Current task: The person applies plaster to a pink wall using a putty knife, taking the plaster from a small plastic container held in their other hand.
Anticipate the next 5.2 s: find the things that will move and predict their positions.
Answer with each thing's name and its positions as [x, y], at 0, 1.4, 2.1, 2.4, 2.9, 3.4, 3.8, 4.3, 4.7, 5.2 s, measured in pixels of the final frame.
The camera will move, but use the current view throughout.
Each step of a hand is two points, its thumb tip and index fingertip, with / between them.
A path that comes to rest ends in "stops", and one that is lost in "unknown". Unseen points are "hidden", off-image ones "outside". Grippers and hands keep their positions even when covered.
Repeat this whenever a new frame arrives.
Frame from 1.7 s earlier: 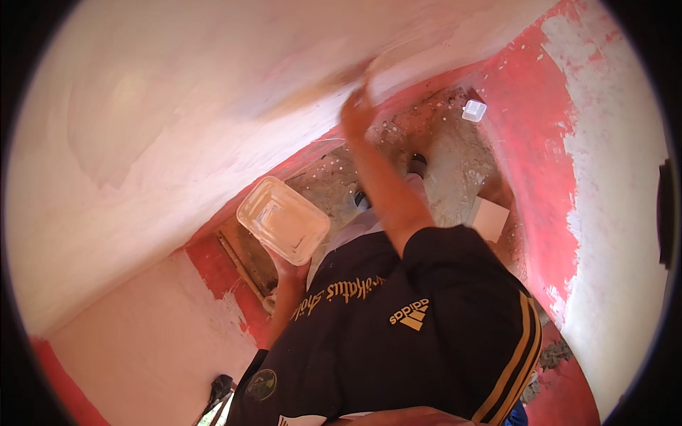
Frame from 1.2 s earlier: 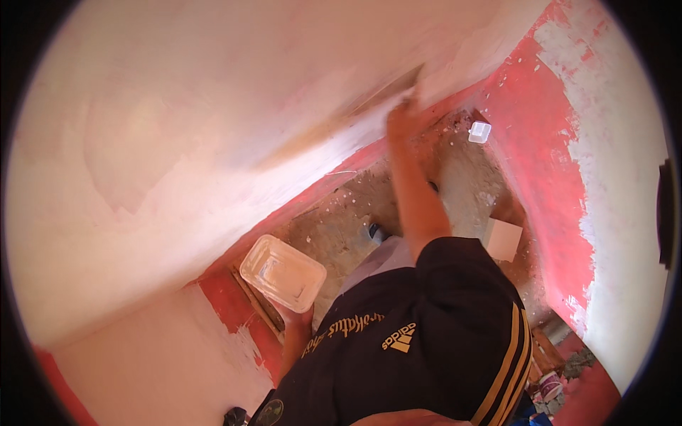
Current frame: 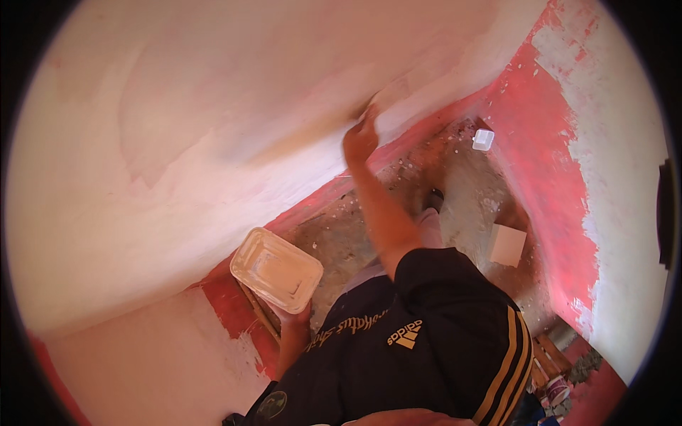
plastic tub of plaster: [277, 269] [292, 266] [292, 265] [292, 264] [286, 256] [286, 249] [292, 248] [292, 256] stops
wide putty knife: [372, 108] [351, 170] [358, 147] [455, 72] [404, 132] [337, 141] [431, 65] [412, 102] [353, 161] [357, 176]
left hand: [258, 289]/[268, 260] [271, 282]/[283, 253] unknown
right hand: [362, 126]/[373, 107] [360, 186]/[357, 164] [363, 160]/[369, 141] [437, 87]/[443, 77] [402, 137]/[406, 117] [342, 163]/[344, 141] [418, 93]/[432, 78] [394, 121]/[400, 111] [356, 176]/[357, 161] [362, 180]/[359, 176]

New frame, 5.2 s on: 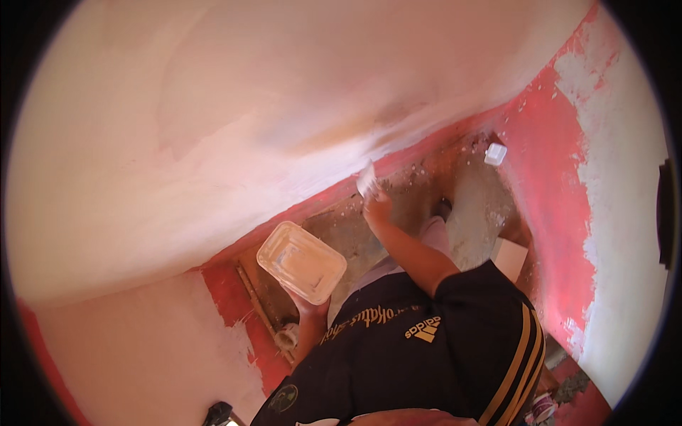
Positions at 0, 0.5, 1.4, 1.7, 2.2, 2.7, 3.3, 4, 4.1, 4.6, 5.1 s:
plastic tub of plaster: [302, 262] [334, 248] [496, 212] [515, 209] [536, 215] [527, 217] [521, 228] [441, 248] [420, 259] [337, 289] [337, 285]
wide putty knife: [368, 181] [449, 149] [566, 176] [569, 183] [574, 202] [576, 210] [556, 213] [475, 275] [450, 281] [347, 312] [343, 298]
left hand: [278, 281]/[291, 254] [306, 260]/[322, 232] [465, 222]/[488, 187] [483, 224]/[515, 179] [514, 239]/[529, 186] [518, 253]/[510, 197] [511, 265]/[499, 205] [414, 284]/[423, 233] [394, 293]/[404, 243] [317, 313]/[328, 277] [318, 309]/[330, 275]
right hand: [372, 186]/[370, 182] [455, 158]/[458, 147] [581, 183]/[577, 164] [589, 189]/[583, 168] [585, 204]/[588, 174] [583, 214]/[589, 189] [560, 215]/[560, 193] [488, 281]/[482, 267] [466, 287]/[456, 274] [363, 320]/[352, 306] [354, 308]/[346, 291]

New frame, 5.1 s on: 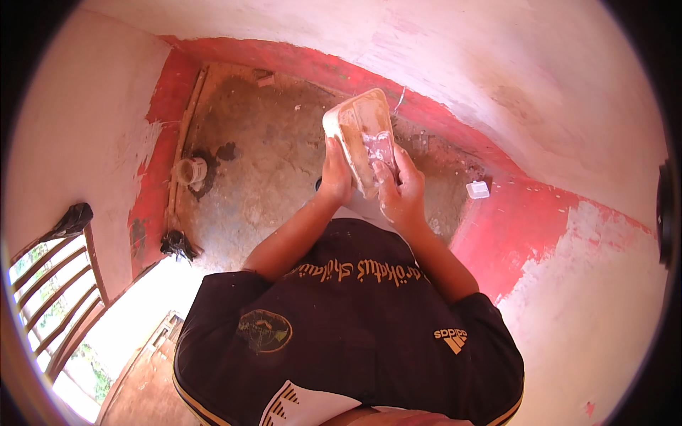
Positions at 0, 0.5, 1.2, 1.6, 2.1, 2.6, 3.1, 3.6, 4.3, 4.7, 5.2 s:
plastic tub of plaster: [358, 136] [357, 102] [310, 60] [249, 66] [202, 75] [207, 76] [207, 79] [217, 82] [237, 68] [248, 72] [254, 68]
wide putty knife: [374, 147] [397, 102] [404, 75] [427, 61] [371, 55] [324, 47] [416, 79] [382, 96] [358, 61] [422, 84] [440, 102]
left hand: [319, 138]/[353, 124] [330, 95]/[343, 83] [272, 41]/[309, 43] [223, 49]/[254, 52] [176, 63]/[206, 58] [179, 66]/[208, 62] [180, 69]/[209, 65] [193, 69]/[218, 69] [222, 51]/[241, 55] [225, 51]/[255, 57] [242, 49]/[259, 54]
right hand: [378, 165]/[381, 144] [401, 112]/[397, 97] [413, 92]/[418, 81] [408, 59]/[422, 60] [356, 62]/[374, 62] [324, 47]/[335, 37] [411, 88]/[425, 90] [382, 105]/[386, 101] [339, 65]/[364, 62] [405, 85]/[410, 84] [428, 104]/[429, 103]

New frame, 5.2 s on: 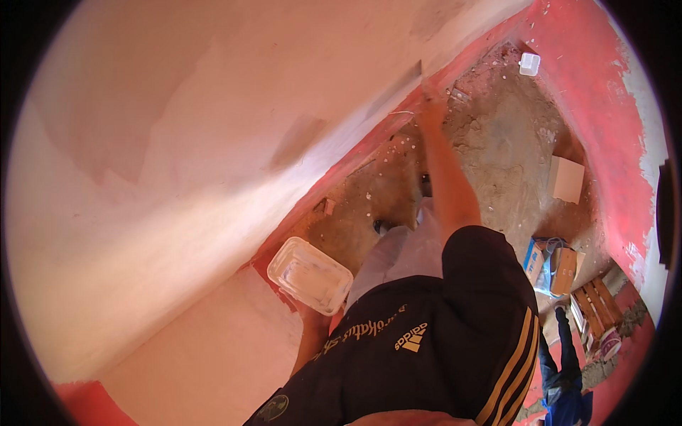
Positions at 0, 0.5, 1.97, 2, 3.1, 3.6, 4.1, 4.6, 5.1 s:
plastic tub of plaster: [310, 276] [289, 299] [278, 294] [281, 296] [272, 294] [276, 300] [273, 302] [278, 294] [261, 314]
wide putty knife: [425, 81] [384, 135] [348, 178] [374, 150] [318, 212] [307, 181] [296, 170] [284, 159] [312, 136]
left hand: [288, 281]/[299, 262] [274, 302]/[278, 282] [279, 295]/[275, 281] [278, 297]/[275, 282] [261, 306]/[268, 286] [259, 308]/[271, 289] [257, 310]/[265, 292] [263, 300]/[269, 284] [251, 323]/[256, 301]
right hand: [423, 97]/[422, 93] [379, 151]/[379, 142] [346, 173]/[352, 160] [354, 162]/[362, 149] [334, 183]/[338, 170] [310, 196]/[313, 178] [300, 185]/[303, 168] [287, 179]/[287, 159] [304, 164]/[314, 143]

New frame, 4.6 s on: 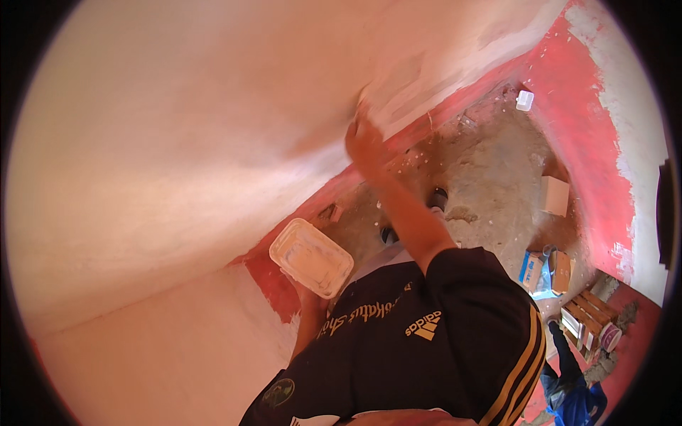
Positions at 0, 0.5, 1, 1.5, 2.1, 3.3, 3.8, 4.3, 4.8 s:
plastic tub of plaster: [311, 258] [308, 259] [303, 262] [304, 263] [332, 226] [455, 154] [465, 169] [450, 191] [393, 257]
wide putty knife: [362, 102] [387, 93] [407, 75] [434, 69] [421, 156] [476, 130] [492, 149] [473, 176] [416, 249]
left hand: [293, 262]/[299, 247] [296, 268]/[300, 246] [285, 268]/[292, 249] [279, 270]/[294, 248] [295, 237]/[323, 209] [411, 177]/[435, 124] [432, 187]/[447, 135] [410, 211]/[435, 159] [336, 278]/[376, 218]
right hand: [358, 123]/[365, 104] [374, 115]/[384, 102] [394, 94]/[400, 86] [426, 84]/[428, 75] [444, 148]/[437, 145] [485, 116]/[463, 86] [496, 146]/[479, 113] [483, 167]/[462, 136] [428, 231]/[405, 202]

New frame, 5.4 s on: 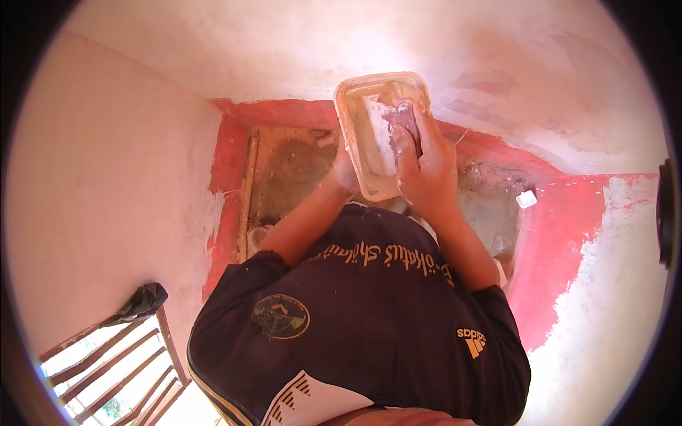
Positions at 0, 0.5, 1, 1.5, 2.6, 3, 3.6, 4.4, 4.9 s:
plastic tub of plaster: [378, 135] [379, 131] [361, 106] [353, 99] [357, 114] [410, 115] [467, 119] [479, 127] [452, 143]
wide putty knife: [389, 130] [392, 132] [425, 123] [396, 98] [422, 115] [447, 146] [490, 147] [523, 138] [509, 133]
left hand: [346, 107]/[398, 103] [332, 103]/[385, 98] [306, 84]/[366, 80] [300, 87]/[359, 73] [299, 125]/[348, 85] [360, 121]/[397, 83] [447, 117]/[460, 101] [456, 112]/[478, 95] [424, 128]/[448, 116]
right hand: [403, 131]/[408, 104] [414, 118]/[414, 97] [449, 110]/[453, 89] [408, 98]/[419, 81] [438, 127]/[454, 110] [462, 150]/[474, 129] [507, 151]/[508, 139] [543, 139]/[541, 120] [528, 140]/[523, 128]

